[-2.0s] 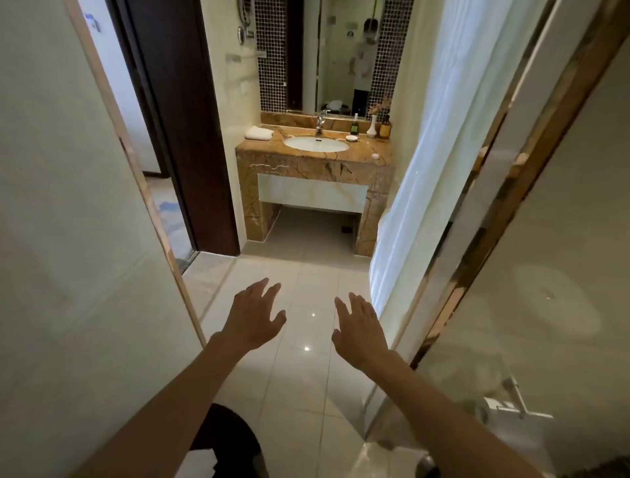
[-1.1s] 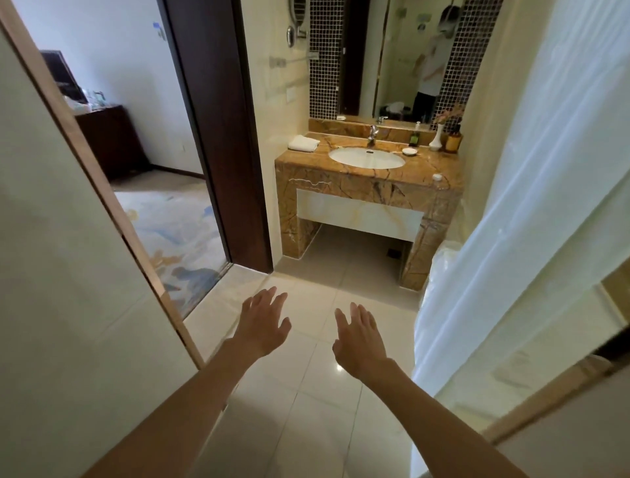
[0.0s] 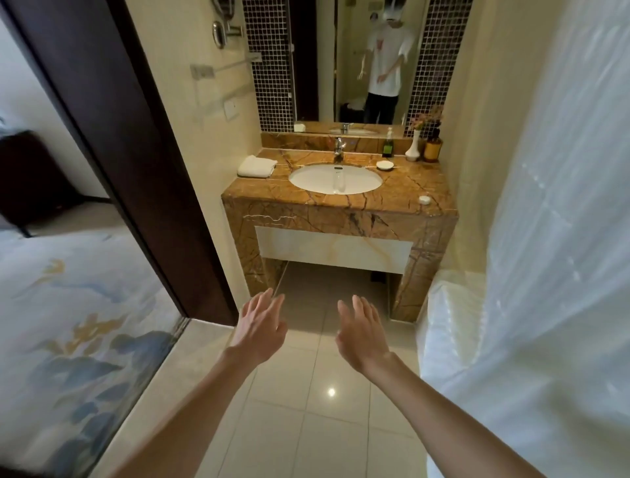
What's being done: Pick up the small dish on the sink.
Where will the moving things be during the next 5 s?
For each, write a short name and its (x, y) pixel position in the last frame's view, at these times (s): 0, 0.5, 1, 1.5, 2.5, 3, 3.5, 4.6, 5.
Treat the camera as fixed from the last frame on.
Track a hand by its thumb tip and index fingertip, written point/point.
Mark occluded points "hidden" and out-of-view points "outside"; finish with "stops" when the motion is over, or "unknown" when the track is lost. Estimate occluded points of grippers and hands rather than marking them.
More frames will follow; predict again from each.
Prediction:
left hand: (280, 319)/(280, 291) (303, 247)/(302, 232) (330, 205)/(330, 193) (355, 174)/(353, 165) (377, 156)/(376, 152) (381, 162)/(379, 163) (378, 165)/(377, 167) (379, 169)/(382, 166) (374, 169)/(374, 168)
right hand: (345, 326)/(342, 299) (341, 263)/(344, 240) (360, 220)/(362, 206) (379, 186)/(381, 172) (392, 160)/(393, 154) (394, 161)/(393, 156) (394, 161)/(392, 165) (392, 163)/(394, 160) (386, 161)/(388, 160)

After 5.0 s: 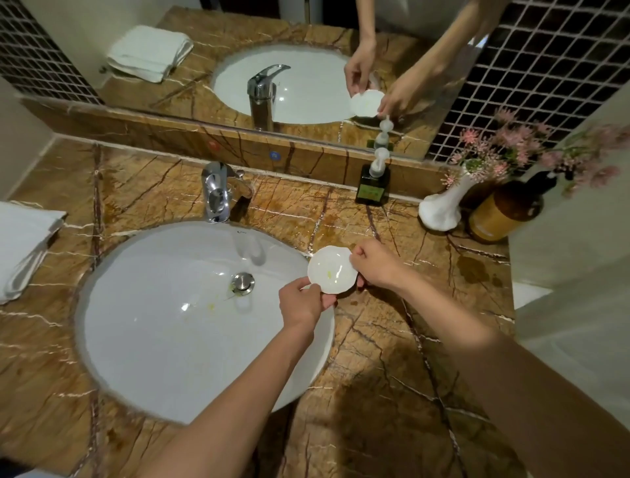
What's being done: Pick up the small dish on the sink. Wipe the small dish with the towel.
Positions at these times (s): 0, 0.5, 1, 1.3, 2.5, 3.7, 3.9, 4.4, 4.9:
small white scalloped dish: (332, 270) (275, 281) (239, 297) (179, 300) (43, 239) hidden hidden hidden hidden
folded white towel: (25, 246) (25, 246) (25, 246) (25, 246) (25, 246) (9, 245) (2, 245) stops
left hand: (315, 290)/(317, 279) (279, 300)/(284, 295) (220, 321)/(229, 304) (156, 309)/(159, 295) outside (4, 263)/outside (1, 260)/(2, 253) outside/(2, 242) outside/(0, 249)
right hand: (356, 255)/(357, 264) (278, 254)/(284, 262) (270, 288)/(267, 297) (208, 301)/(205, 303) (74, 248)/(62, 258) (26, 235)/(16, 244) (23, 239)/(18, 242) (10, 257)/outside (26, 235)/(17, 235)

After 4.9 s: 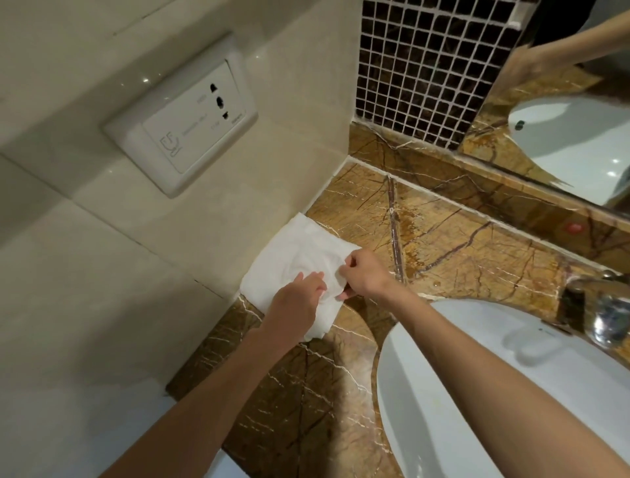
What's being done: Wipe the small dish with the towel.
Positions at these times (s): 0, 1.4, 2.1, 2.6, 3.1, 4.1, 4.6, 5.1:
small white scalloped dish: hidden hidden hidden hidden hidden (338, 250) (301, 263) (264, 275)
folded white towel: (297, 266) (298, 272) (300, 271) (299, 274) (299, 273) (287, 270) (310, 262) (308, 287)
left hand: (319, 285)/(324, 281) (328, 325)/(336, 310) (330, 308)/(336, 291) (334, 304)/(340, 296) (330, 314)/(336, 304) (308, 271)/(320, 274) (285, 269)/(287, 282) (260, 279)/(257, 301)
right hand: (342, 271)/(347, 274) (346, 259)/(338, 278) (344, 282)/(340, 302) (341, 289)/(338, 305) (343, 289)/(339, 303) (363, 257)/(358, 277) (283, 290)/(298, 297) (306, 259)/(317, 265)

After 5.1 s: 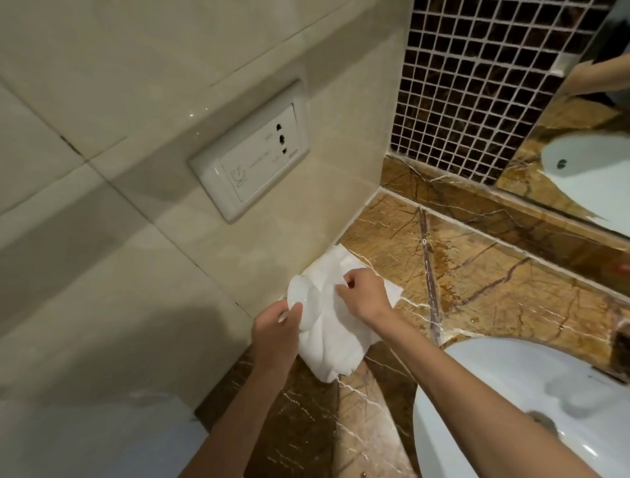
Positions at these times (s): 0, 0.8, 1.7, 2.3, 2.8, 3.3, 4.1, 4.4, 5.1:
small white scalloped dish: (302, 302) (302, 302) (302, 302) (297, 304) (293, 311) (294, 314) (309, 329) (321, 309) (315, 316)
folded white towel: (340, 315) (349, 297) (337, 305) (350, 297) (351, 300) (351, 302) (336, 304) (342, 307) (355, 299)
left hand: (299, 305)/(294, 328) (310, 312)/(302, 328) (294, 308)/(288, 330) (299, 305)/(303, 322) (287, 309)/(298, 314) (285, 319)/(294, 320) (300, 331)/(306, 330) (313, 309)/(320, 314) (317, 318)/(318, 329)
right hand: (341, 287)/(353, 293) (308, 302)/(306, 281) (339, 299)/(353, 314) (308, 312)/(294, 309) unknown

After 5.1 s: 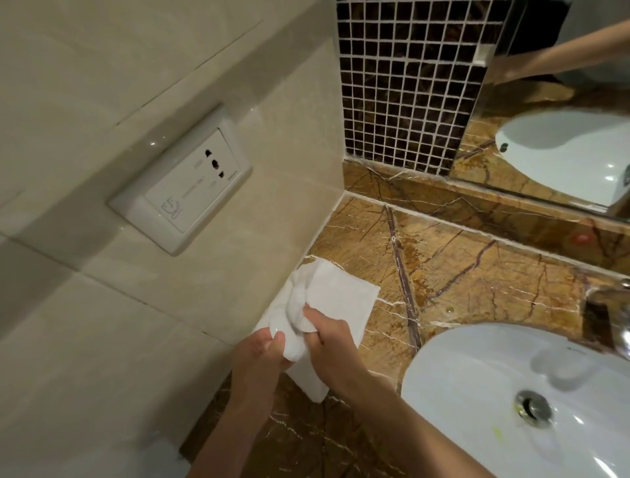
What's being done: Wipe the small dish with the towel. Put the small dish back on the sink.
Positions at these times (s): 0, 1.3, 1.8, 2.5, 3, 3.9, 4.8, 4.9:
small white scalloped dish: (286, 332) (277, 319) (283, 322) (284, 321) (349, 345) outside outside outside
folded white towel: (328, 307) (331, 310) (330, 312) (324, 323) (329, 305) stops
left hand: (289, 334)/(291, 345) (282, 336)/(288, 338) (283, 326)/(285, 346) (278, 337)/(280, 352) (322, 372)/(341, 341) outside outside outside
right hand: (307, 321)/(292, 327) (301, 336)/(286, 312) (313, 332)/(301, 340) (345, 314)/(334, 309) (368, 314)/(362, 319) outside outside outside

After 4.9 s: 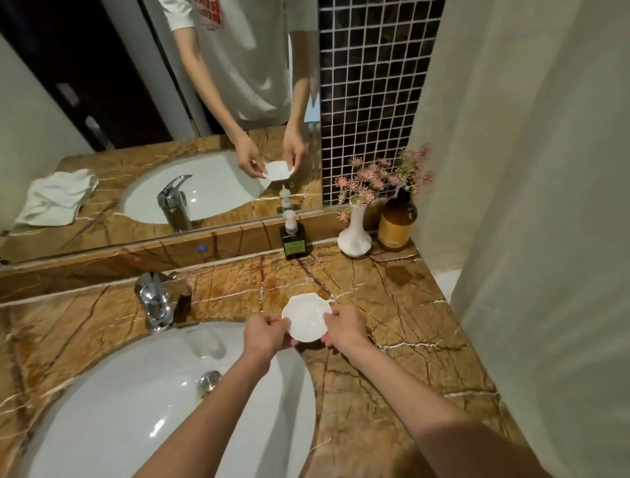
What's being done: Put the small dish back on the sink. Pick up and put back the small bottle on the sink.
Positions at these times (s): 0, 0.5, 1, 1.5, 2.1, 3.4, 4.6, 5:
small white scalloped dish: (306, 317) (277, 290) stops
small round white jar: outside outside outside outside outside outside (347, 411) (298, 337)
small round white lid: outside outside outside outside outside outside (285, 417) (255, 330)
left hand: (286, 322)/(287, 326) (257, 297)/(262, 297) (256, 295)/(262, 296) (278, 308)/(274, 292) (354, 425)/(342, 371) outside (291, 425)/(286, 397) (260, 335)/(252, 311)
right hand: (331, 314)/(326, 319) (297, 284)/(300, 280) (294, 284)/(300, 276) (300, 304)/(304, 281) (379, 411)/(374, 360) outside (345, 430)/(342, 393) (296, 348)/(299, 323)

